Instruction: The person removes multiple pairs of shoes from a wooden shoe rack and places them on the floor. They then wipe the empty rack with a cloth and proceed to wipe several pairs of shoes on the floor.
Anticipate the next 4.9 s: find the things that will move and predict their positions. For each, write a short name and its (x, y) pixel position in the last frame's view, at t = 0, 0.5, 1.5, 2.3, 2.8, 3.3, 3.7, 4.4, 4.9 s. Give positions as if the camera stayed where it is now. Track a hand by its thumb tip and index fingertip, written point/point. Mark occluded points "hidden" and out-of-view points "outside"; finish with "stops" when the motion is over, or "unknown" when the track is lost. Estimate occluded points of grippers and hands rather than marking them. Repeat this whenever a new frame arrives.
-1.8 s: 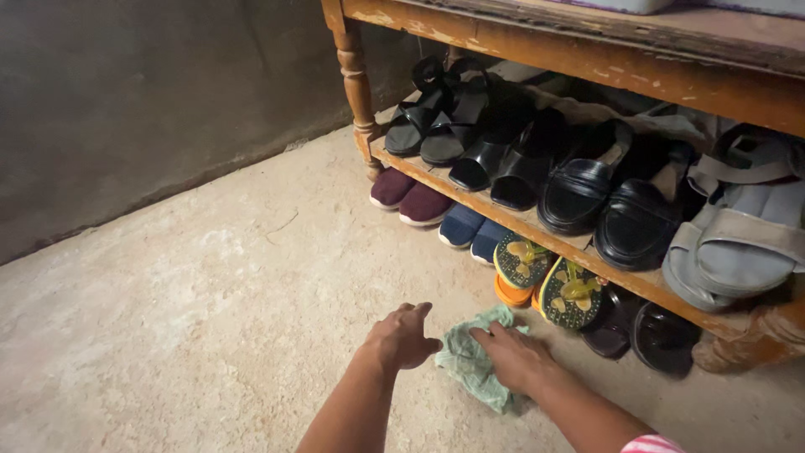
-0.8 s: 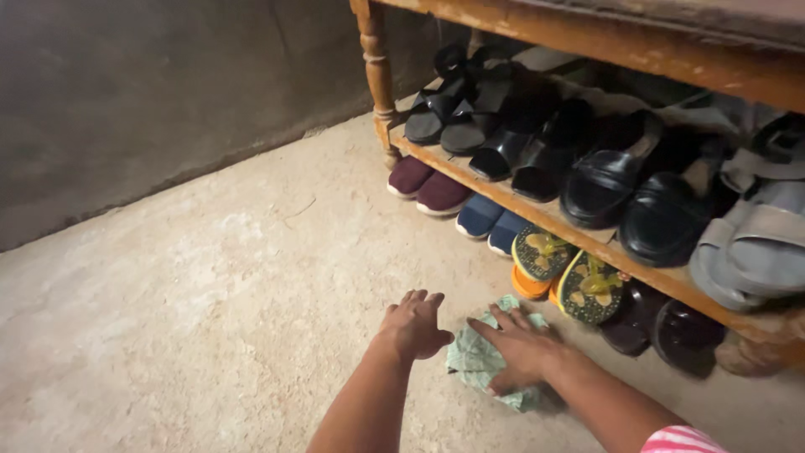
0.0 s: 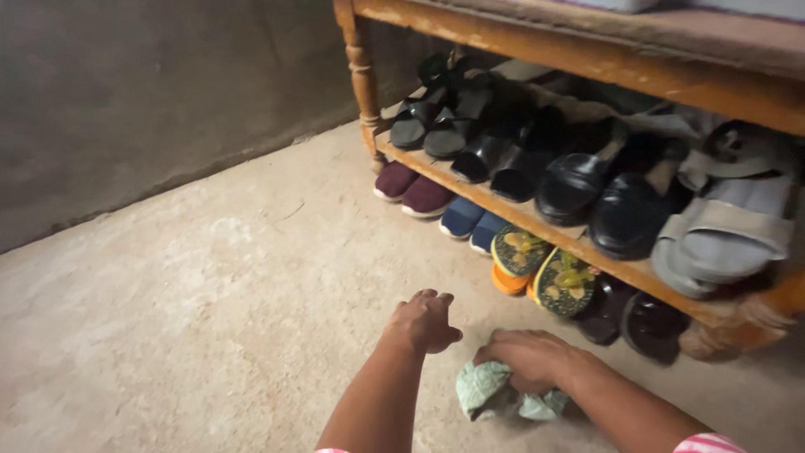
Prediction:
green patterned cloth: (501, 388) (540, 397) stops
gray strap sandal: (735, 214) (735, 214) (748, 210) (726, 202) (692, 194) (690, 206) (697, 212) (468, 246) (318, 332)
gray strap sandal: (673, 258) (673, 258) (673, 258) (673, 258) (673, 258) (673, 258) (731, 242) (531, 256) (388, 327)
left hand: (459, 337)/(447, 303) (503, 315)/(494, 278) (679, 242)/(687, 231) (697, 263)/(683, 189) (634, 205)/(637, 197) (640, 206)/(649, 215) (648, 247)/(649, 215) (443, 273)/(440, 245) (309, 350)/(307, 329)
right hand: (525, 377)/(477, 364) (539, 373)/(515, 324) (734, 244)/(750, 191) (711, 239)/(703, 201) (696, 246)/(705, 197) (715, 274)/(720, 231) (721, 266)/(711, 229) (520, 276)/(518, 245) (389, 358)/(374, 332)

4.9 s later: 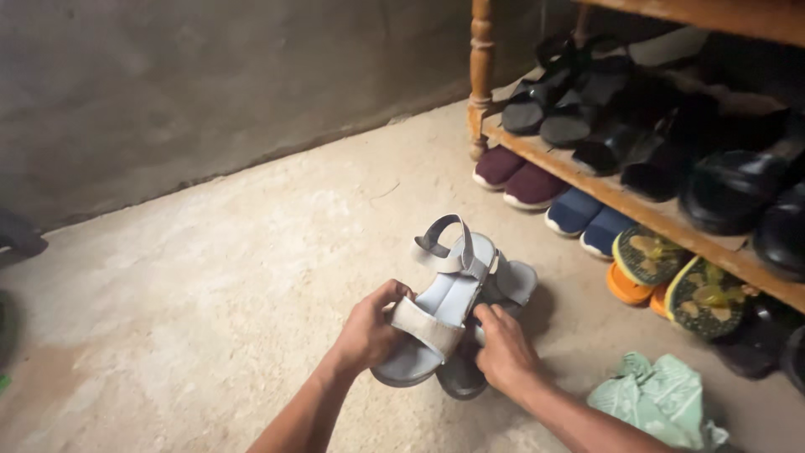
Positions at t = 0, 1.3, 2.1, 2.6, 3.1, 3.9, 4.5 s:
gray strap sandal: (436, 308) (472, 332) (472, 332) (457, 340) (428, 336) (442, 316) (422, 339)
gray strap sandal: (491, 315) (528, 377) (509, 402) (521, 416) (486, 399) (447, 381) (400, 389)
left hand: (417, 325)/(417, 304) (501, 399)/(517, 369) (510, 374)/(479, 333) (503, 386)/(487, 374) (460, 361)/(461, 356) (403, 332)/(371, 309) (387, 373)/(360, 339)
right hand: (490, 347)/(477, 318) (568, 365)/(527, 345) (533, 375)/(500, 322) (513, 356)/(478, 314) (488, 347)/(477, 302) (487, 311)/(502, 277) (458, 352)/(448, 333)

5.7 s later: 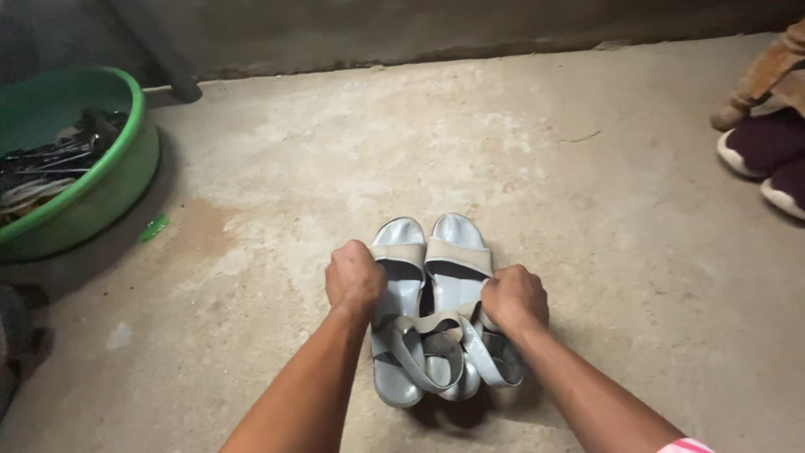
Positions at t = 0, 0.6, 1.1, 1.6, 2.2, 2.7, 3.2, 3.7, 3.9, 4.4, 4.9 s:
gray strap sandal: (458, 296) (442, 294) (459, 319) stops
gray strap sandal: (399, 308) (392, 305) (416, 329) stops
left hand: (365, 266)/(366, 262) (379, 266)/(357, 234) (564, 289)/(565, 225) outside outside outside outside outside outside outside outside
right hand: (491, 280)/(494, 275) (461, 280)/(474, 284) (582, 288)/(599, 266) outside outside outside outside outside outside outside outside

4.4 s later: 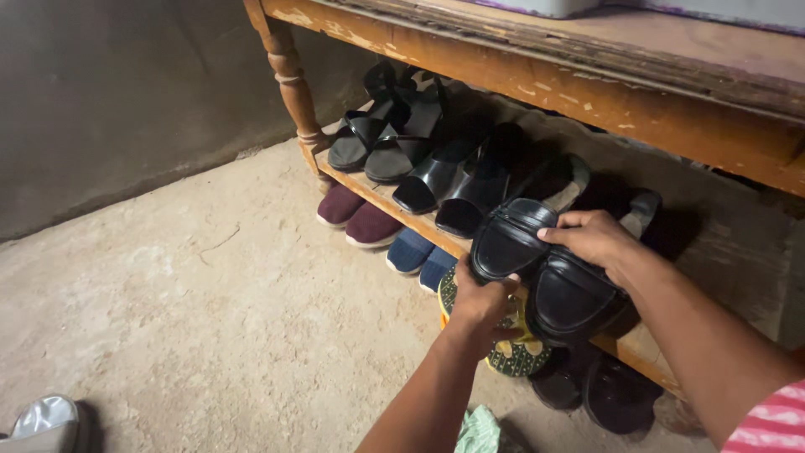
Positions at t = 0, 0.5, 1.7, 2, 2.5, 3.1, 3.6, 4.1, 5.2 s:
black leather loafer: (526, 226) (503, 246) (298, 376) (317, 369) (293, 370) (264, 375) (222, 393) (213, 376) (213, 376)
black leather loafer: (587, 279) (554, 313) (307, 437) (307, 439) (301, 438) (201, 450) (153, 447) (144, 424) (144, 424)
left hand: (516, 279)/(472, 253) (482, 282)/(430, 257) (240, 382)/(215, 355) (267, 407)/(243, 383) (299, 442)/(262, 400) (199, 417)/(215, 394) (180, 437)/(175, 413) (240, 391)/(234, 375) (406, 232)/(393, 215)
right hand: (542, 236)/(546, 240) (515, 260)/(526, 266) (304, 371)/(332, 363) (303, 372)/(317, 378) (367, 348)/(371, 322) (346, 382)/(345, 363) (286, 415)/(297, 385) (308, 378)/(326, 353) (437, 196)/(453, 153)

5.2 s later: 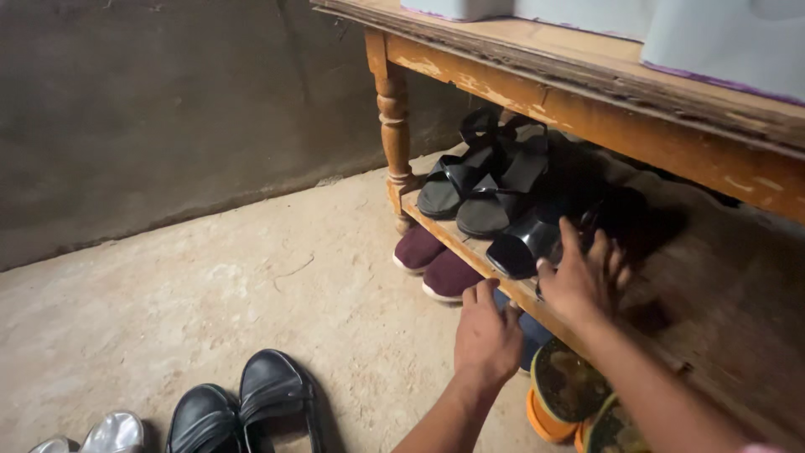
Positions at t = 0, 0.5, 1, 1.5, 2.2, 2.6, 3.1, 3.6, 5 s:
black clear-strap heeled mule: (531, 239) (532, 246) (506, 285) (411, 354) (424, 361) (424, 346) (259, 376) outside outside
black clear-strap heeled mule: (591, 252) (588, 277) (530, 342) (397, 421) (397, 412) (387, 390) (191, 430) outside outside
left hand: (510, 305)/(493, 280) (515, 299)/(504, 286) (456, 314)/(435, 292) (351, 381)/(327, 354) (419, 425)/(372, 447) (398, 426)/(373, 409) outside/(187, 449) outside outside
right hand: (540, 261)/(566, 216) (532, 262)/(555, 244) (483, 286)/(497, 288) (399, 366)/(407, 372) (445, 416)/(459, 361) (436, 399)/(450, 358) (262, 437)/(283, 391) outside outside

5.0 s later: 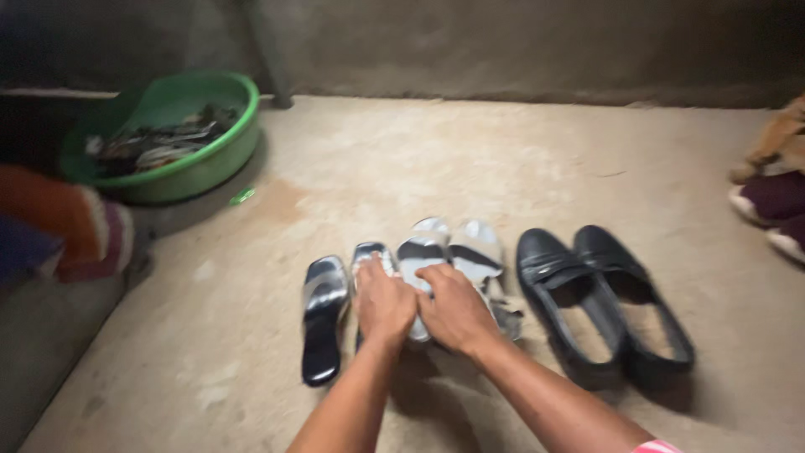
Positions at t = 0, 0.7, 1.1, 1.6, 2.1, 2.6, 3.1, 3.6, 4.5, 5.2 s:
left hand: (396, 277)/(371, 255) (709, 273)/(680, 246) outside outside outside outside outside outside outside (798, 182)/(791, 173)
right hand: (415, 291)/(418, 274) (722, 281)/(717, 262) outside outside outside outside outside outside outside outside

